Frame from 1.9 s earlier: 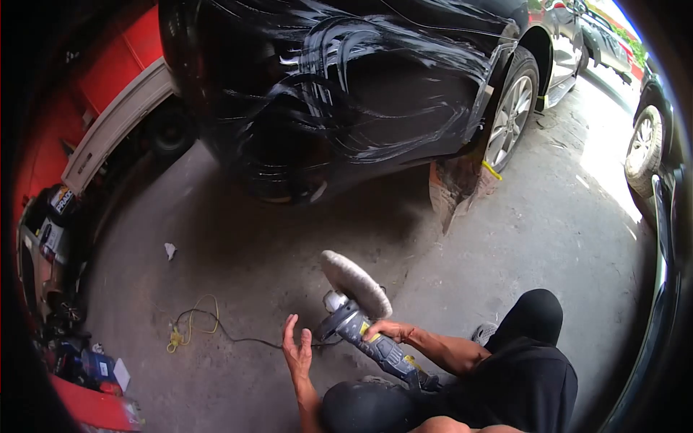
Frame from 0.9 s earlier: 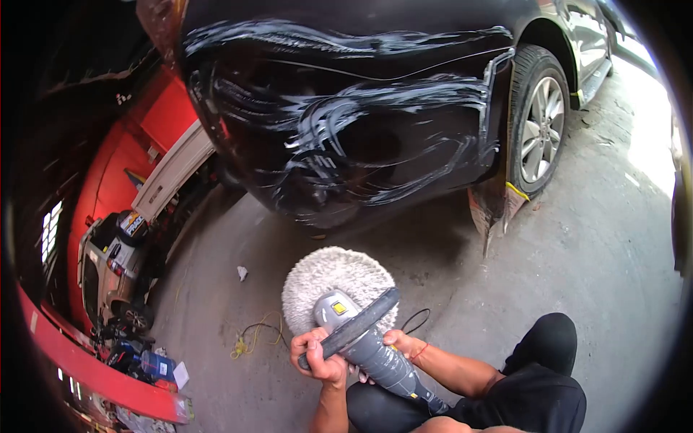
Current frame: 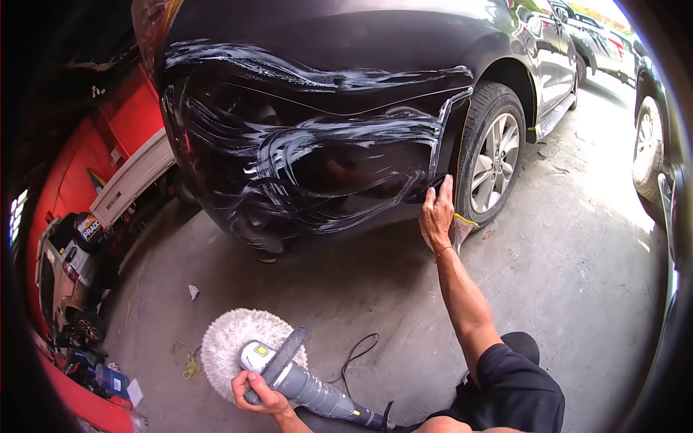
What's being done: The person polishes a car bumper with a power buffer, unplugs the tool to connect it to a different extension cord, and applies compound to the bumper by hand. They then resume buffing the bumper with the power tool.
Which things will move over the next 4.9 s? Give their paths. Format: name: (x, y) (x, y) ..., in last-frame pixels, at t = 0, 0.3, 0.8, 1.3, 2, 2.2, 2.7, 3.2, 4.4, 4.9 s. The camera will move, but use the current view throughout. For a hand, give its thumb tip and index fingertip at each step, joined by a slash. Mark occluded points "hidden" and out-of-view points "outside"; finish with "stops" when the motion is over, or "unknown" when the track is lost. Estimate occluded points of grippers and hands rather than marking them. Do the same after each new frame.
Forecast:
grey power buffer with white wool pad: (271, 366) (259, 364) (244, 368) (237, 367) (255, 361) (263, 355) (264, 351) (294, 329) (343, 293) (406, 254)
left hand: (250, 375)/(252, 375) (238, 369)/(242, 370) (236, 371)/(236, 370) (241, 368)/(233, 370) (252, 366)/(248, 367) (256, 363)/(254, 363) (247, 359)/(249, 358) (312, 363)/(308, 355) (378, 314)/(377, 309) (432, 275)/(435, 273)
right hand: (430, 190)/(445, 175) (409, 200)/(412, 188) (359, 223)/(364, 202) (250, 276)/(236, 252) (372, 242)/(398, 224) (334, 254)/(354, 227) (334, 385)/(317, 376) (320, 388)/(311, 376) (342, 365)/(331, 350) (359, 337)/(360, 319)

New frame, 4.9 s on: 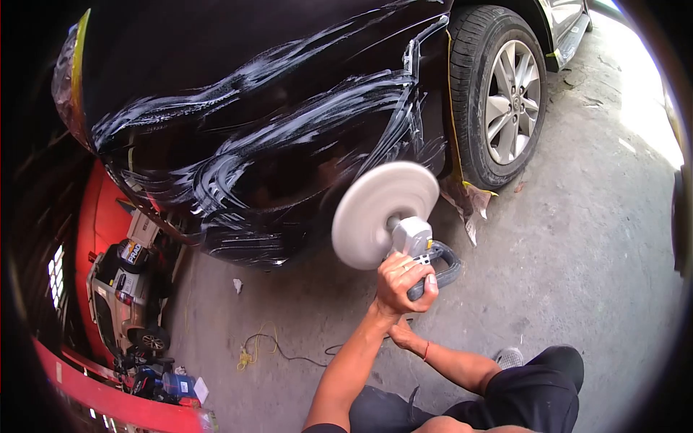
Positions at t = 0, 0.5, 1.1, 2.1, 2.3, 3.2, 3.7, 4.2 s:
grey power buffer with white wool pad: (409, 238) (344, 293) (310, 308) (332, 283) (324, 291) (236, 308) (233, 309) (216, 305)
left hand: (425, 278)/(429, 275) (359, 328)/(360, 323) (316, 349)/(314, 343) (340, 338)/(319, 320) (328, 342)/(313, 330) (217, 338)/(225, 336) (212, 342)/(221, 341) (200, 329)/(208, 327)
right hand: (373, 328)/(377, 305) (353, 358)/(349, 342) (333, 367)/(328, 355) (337, 347)/(341, 327) (331, 351)/(333, 333) (298, 342)/(309, 324) (304, 355)/(309, 333) (285, 347)/(292, 320)

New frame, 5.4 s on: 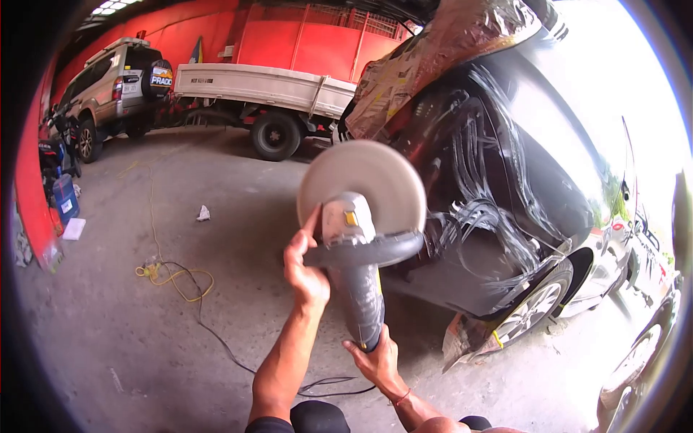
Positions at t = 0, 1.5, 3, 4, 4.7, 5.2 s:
grey power buffer with white wool pad: (351, 229) (399, 318) (380, 309) (423, 273) (437, 270) (466, 271)
left hand: (294, 240)/(313, 249) (395, 354)/(381, 350) (384, 338)/(368, 336) (447, 317)/(435, 309) (475, 316)/(464, 305) (504, 310)/(496, 304)
right hand: (343, 343)/(369, 326) (367, 358)/(360, 342) (334, 372)/(345, 363) (364, 349)/(373, 342) (391, 350)/(398, 336) (392, 355)/(398, 343)

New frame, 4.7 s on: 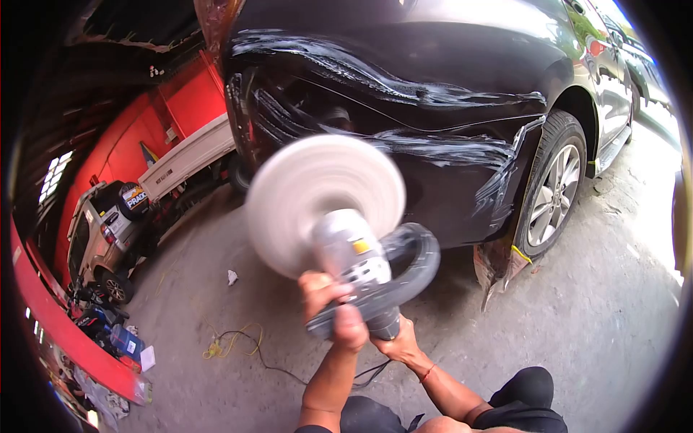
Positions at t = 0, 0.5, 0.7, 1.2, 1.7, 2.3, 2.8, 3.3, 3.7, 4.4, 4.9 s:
grey power buffer with white wool pad: (349, 247) (383, 228) (447, 217) (427, 205) (380, 193) (415, 175) (431, 170) (432, 169) (378, 195) (498, 246) (542, 188)
left hand: (353, 308)/(350, 293) (403, 282)/(394, 274) (489, 253)/(480, 254) (474, 241)/(465, 244) (406, 213)/(403, 224) (460, 192)/(454, 206) (475, 186)/(462, 201) (474, 192)/(463, 204) (407, 220)/(405, 235) (542, 279)/(536, 278) (585, 224)/(578, 224)
right hand: (373, 334)/(377, 317) (366, 343)/(373, 326) (385, 334)/(392, 328) (392, 334)/(396, 320) (387, 332)/(389, 309) (412, 328)/(410, 314) (407, 325)/(408, 307) (414, 319)/(415, 304) (386, 334)/(386, 309) (441, 339)/(440, 323) (487, 303)/(478, 281)

